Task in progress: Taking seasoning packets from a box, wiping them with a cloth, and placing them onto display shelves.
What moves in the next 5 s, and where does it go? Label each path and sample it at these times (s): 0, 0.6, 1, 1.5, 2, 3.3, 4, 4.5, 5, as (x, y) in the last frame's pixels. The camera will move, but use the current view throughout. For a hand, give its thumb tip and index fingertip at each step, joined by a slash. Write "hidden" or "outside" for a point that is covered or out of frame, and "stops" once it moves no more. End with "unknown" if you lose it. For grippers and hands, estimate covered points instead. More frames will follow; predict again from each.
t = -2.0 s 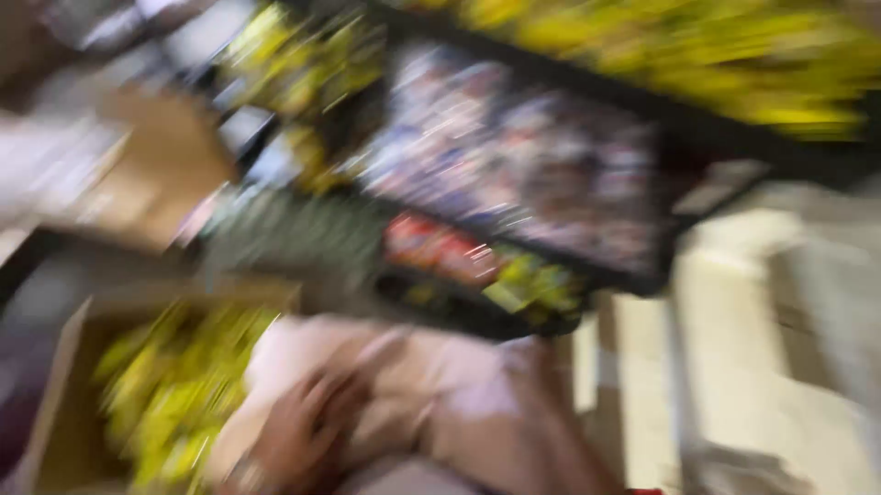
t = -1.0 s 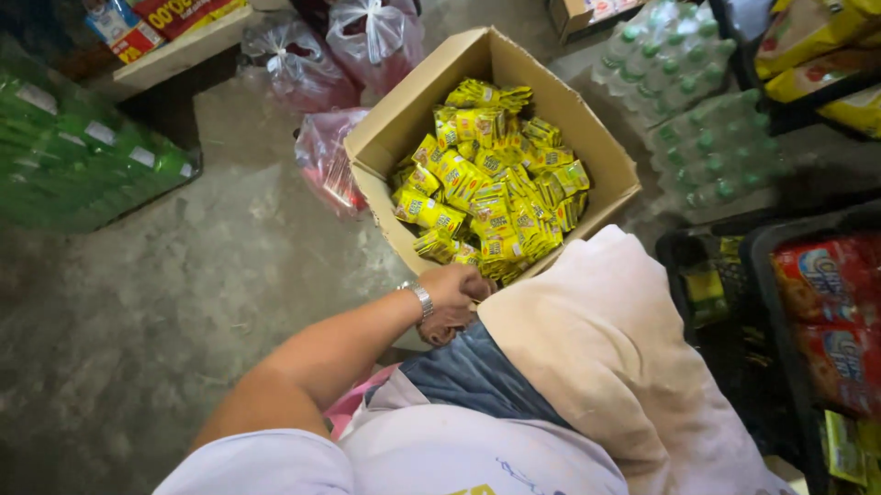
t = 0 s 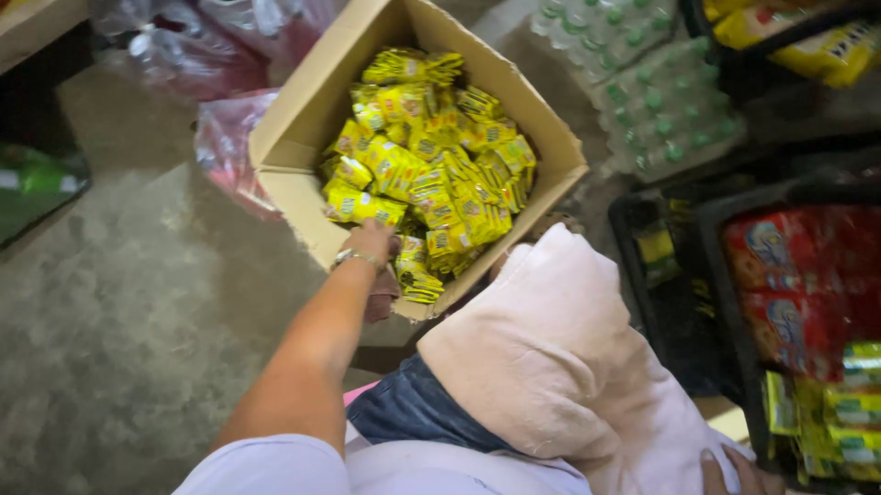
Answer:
brown cloth: (381, 294) (375, 288) (360, 288) (346, 308) outside (481, 453) outside outside outside
bunch of yellow seasoning packets: (416, 271) (419, 286) (399, 322) outside hidden hidden hidden hidden hidden
left hand: (391, 231)/(381, 232) (391, 235)/(384, 247) (378, 242)/(372, 245) (336, 249)/(357, 223) (646, 494)/(662, 468) (503, 413)/(528, 410) outside outside outside
right hand: (707, 459)/(726, 451) (698, 448)/(721, 439) (692, 442)/(714, 436) (682, 452)/(697, 436) outside/(742, 431) outside/(670, 448) outside/(584, 413) outside (654, 472)/(629, 428)

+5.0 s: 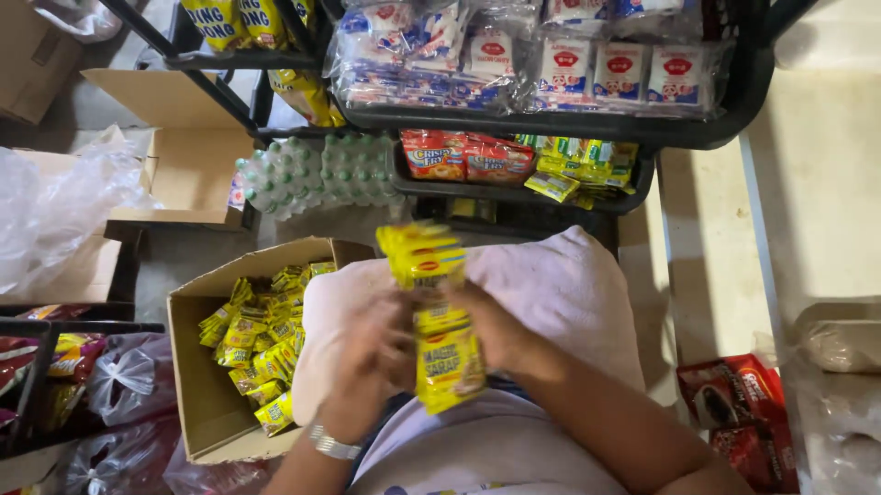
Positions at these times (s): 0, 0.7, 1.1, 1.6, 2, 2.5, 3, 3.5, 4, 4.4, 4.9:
brown cloth: (399, 357) (387, 360) (387, 335) (401, 350) (401, 359) (412, 386) (409, 352) (427, 344) (434, 348) hidden hidden
bunch of yellow seasoning packets: (435, 316) (433, 342) (424, 323) (432, 317) (443, 330) (436, 334) (457, 312) (467, 309) (484, 293) (477, 301) (472, 300)
left hand: (409, 326)/(419, 303) (375, 317)/(382, 319) (382, 322)/(367, 277) (387, 323)/(376, 279) (386, 324)/(383, 274) (406, 336)/(412, 281) (407, 340)/(403, 278) (425, 352)/(434, 288) (436, 359)/(446, 309) (445, 350)/(451, 311) (448, 348)/(448, 322)
right hand: (449, 290)/(428, 289) (450, 298)/(417, 291) (442, 298)/(418, 274) (437, 345)/(433, 258) (440, 327)/(418, 270) (429, 319)/(411, 265) (473, 254)/(456, 270) (467, 285)/(448, 290) (485, 259)/(480, 260) (470, 261)/(481, 260) (502, 253)/(473, 261)

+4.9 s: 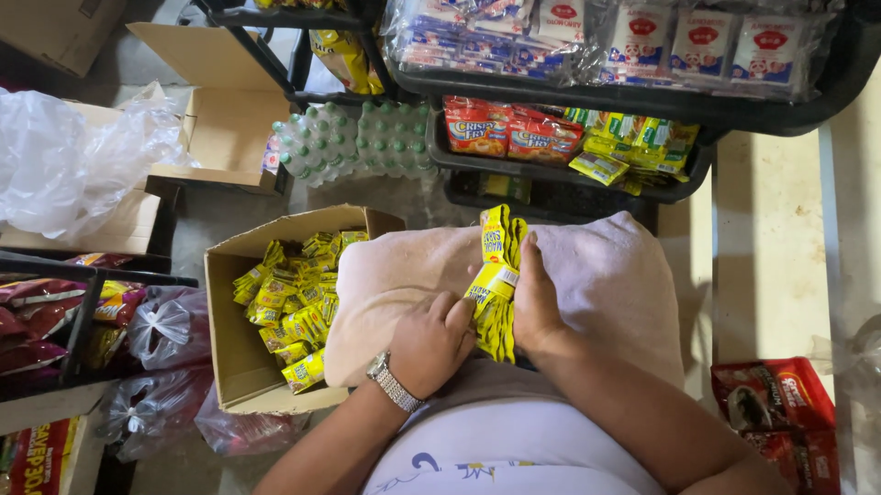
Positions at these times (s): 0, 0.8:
left hand: (469, 329)/(472, 304) (484, 341)/(484, 327)
right hand: (532, 237)/(500, 244) (547, 229)/(523, 234)

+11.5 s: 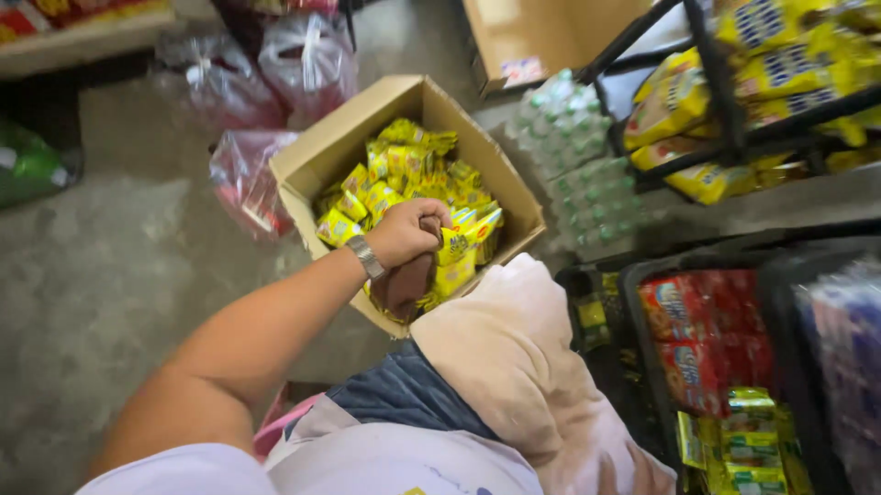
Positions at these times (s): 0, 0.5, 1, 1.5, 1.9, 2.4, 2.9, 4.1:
brown cloth: (406, 282) (508, 388) (512, 377) (497, 387) (513, 401) (567, 415) (674, 419) hidden
bunch of yellow seasoning packets: (461, 247) (660, 449) outside outside outside outside outside (556, 387)
left hand: (435, 246)/(447, 232) (579, 376)/(624, 353) (550, 342)/(580, 313) (538, 351)/(573, 325) (561, 372)/(591, 341) (560, 362)/(589, 337) (583, 350)/(602, 309) unknown
right hand: (590, 459)/(619, 435) (548, 383)/(580, 344) (644, 428)/(614, 374) (541, 423)/(547, 393) (537, 409)/(552, 392) (618, 421)/(592, 402) (633, 403)/(597, 392) (531, 383)/(595, 370)

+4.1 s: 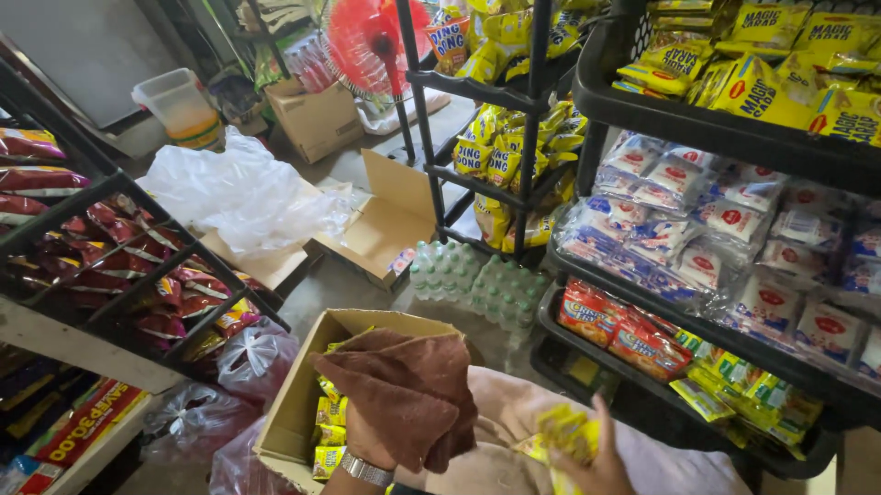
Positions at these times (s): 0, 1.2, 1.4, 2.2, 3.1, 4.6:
brown cloth: hidden (556, 476) (585, 460) (509, 467) (522, 426) (482, 459)
bunch of yellow seasoning packets: (564, 443) (651, 388) (642, 385) (629, 424) outside (564, 420)
right hand: (560, 460)/(594, 403) (686, 392)/(642, 371) (653, 401)/(628, 391) (668, 418)/(636, 386) (551, 431)/(512, 443) (555, 414)/(546, 411)

